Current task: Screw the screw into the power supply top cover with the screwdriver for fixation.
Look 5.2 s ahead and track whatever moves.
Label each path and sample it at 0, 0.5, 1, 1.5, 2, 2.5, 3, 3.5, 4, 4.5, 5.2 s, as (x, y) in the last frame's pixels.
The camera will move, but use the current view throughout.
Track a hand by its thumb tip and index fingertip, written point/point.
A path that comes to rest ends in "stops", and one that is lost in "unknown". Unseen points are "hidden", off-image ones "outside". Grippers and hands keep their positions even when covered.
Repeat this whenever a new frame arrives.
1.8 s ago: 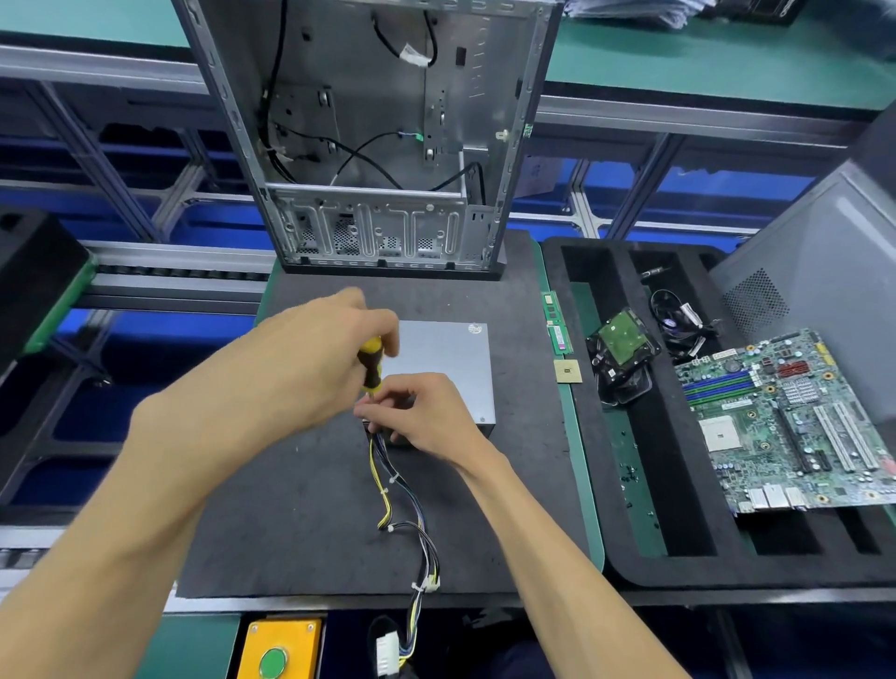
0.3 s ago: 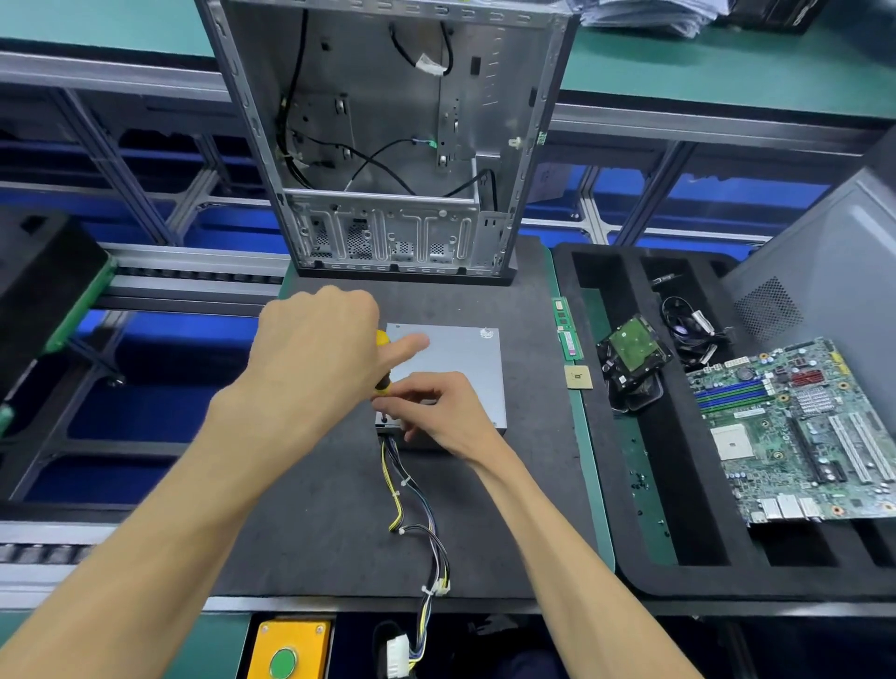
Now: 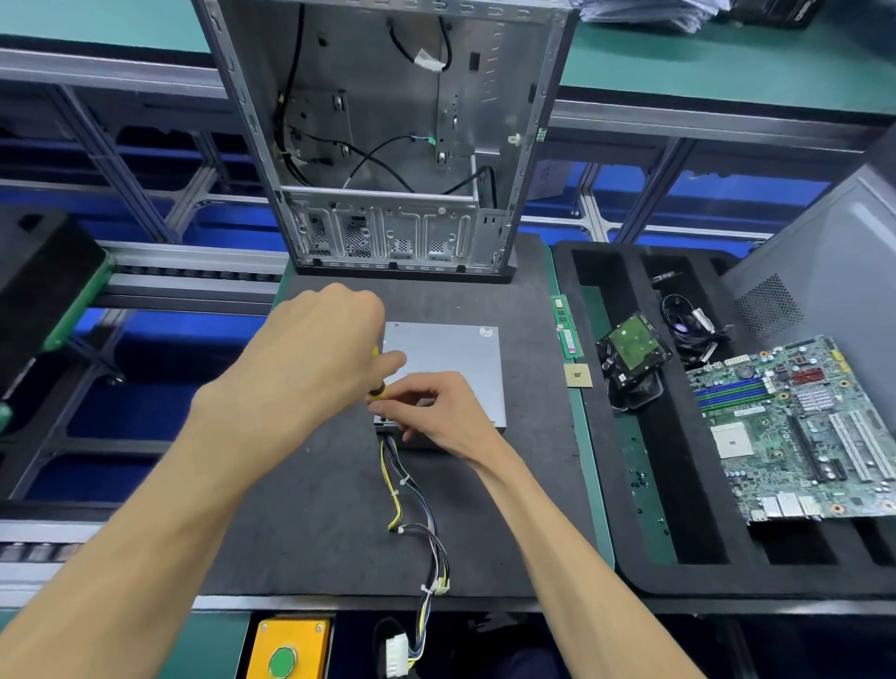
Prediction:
yellow and black screwdriver: (378, 381) (379, 370) (384, 372) (388, 374) (386, 372) (383, 370) (381, 369) (383, 371) (388, 374) (384, 374) (403, 361)
left hand: (392, 348)/(358, 351) (386, 370)/(388, 368) (401, 343)/(383, 344) (393, 363)/(399, 356) (389, 366)/(402, 350) (390, 369)/(413, 352) (391, 362)/(392, 358) (405, 360)/(382, 349) (389, 365)/(405, 367) (396, 369)/(379, 360) (420, 344)/(376, 366)
right hand: (371, 404)/(369, 399) (372, 407)/(375, 406) (375, 406)/(372, 403) (375, 399)/(374, 394) (377, 401)/(376, 397) (374, 408)/(375, 404) (375, 404)/(378, 397) (376, 403)/(375, 399) (373, 404)/(377, 404) (374, 422)/(367, 413) (379, 424)/(375, 400)

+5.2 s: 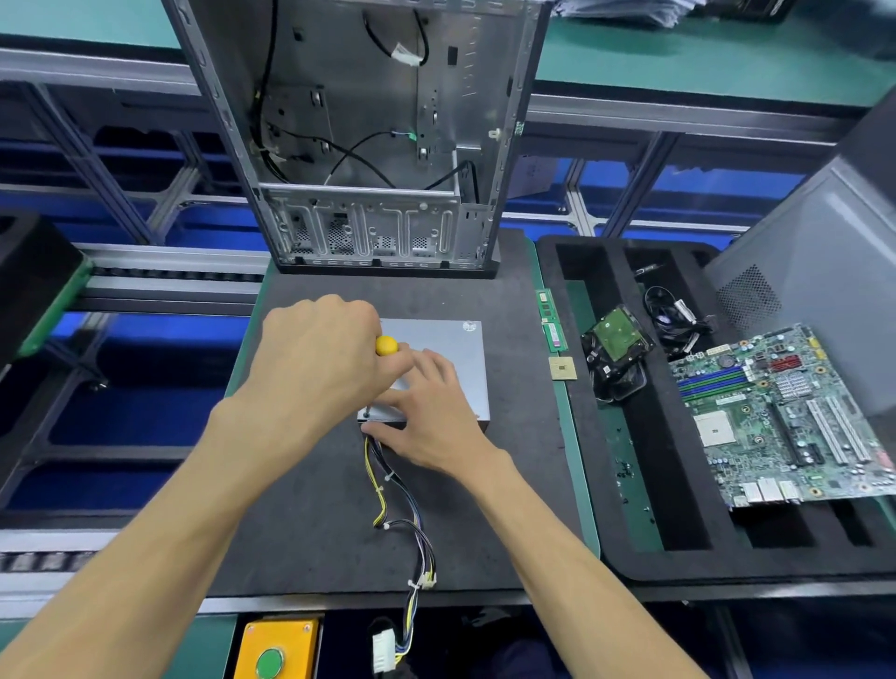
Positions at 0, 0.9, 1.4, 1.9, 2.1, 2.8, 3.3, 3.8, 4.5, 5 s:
yellow and black screwdriver: (382, 356) (482, 368) (619, 398) (629, 481) (624, 491) hidden hidden hidden hidden hidden
gray power supply with cables: (424, 372) (424, 372) (424, 372) (424, 372) (424, 372) (424, 372) (432, 376) (450, 333) (432, 328) (369, 303)
left hand: (399, 339)/(355, 361) (467, 399)/(450, 388) (565, 416)/(573, 401) (598, 467)/(615, 474) (601, 482)/(618, 489) (397, 370)/(341, 372) (388, 398)/(369, 400) (403, 302)/(386, 298) (399, 329)/(400, 318) (331, 303)/(330, 290)
right hand: (362, 420)/(358, 397) (509, 348)/(502, 325) (643, 389)/(633, 387) (632, 510)/(613, 491) (632, 529)/(610, 503) (498, 342)/(511, 315) (471, 340)/(477, 337) (480, 316)/(499, 330) (466, 326)/(461, 313) (407, 298)/(413, 286)

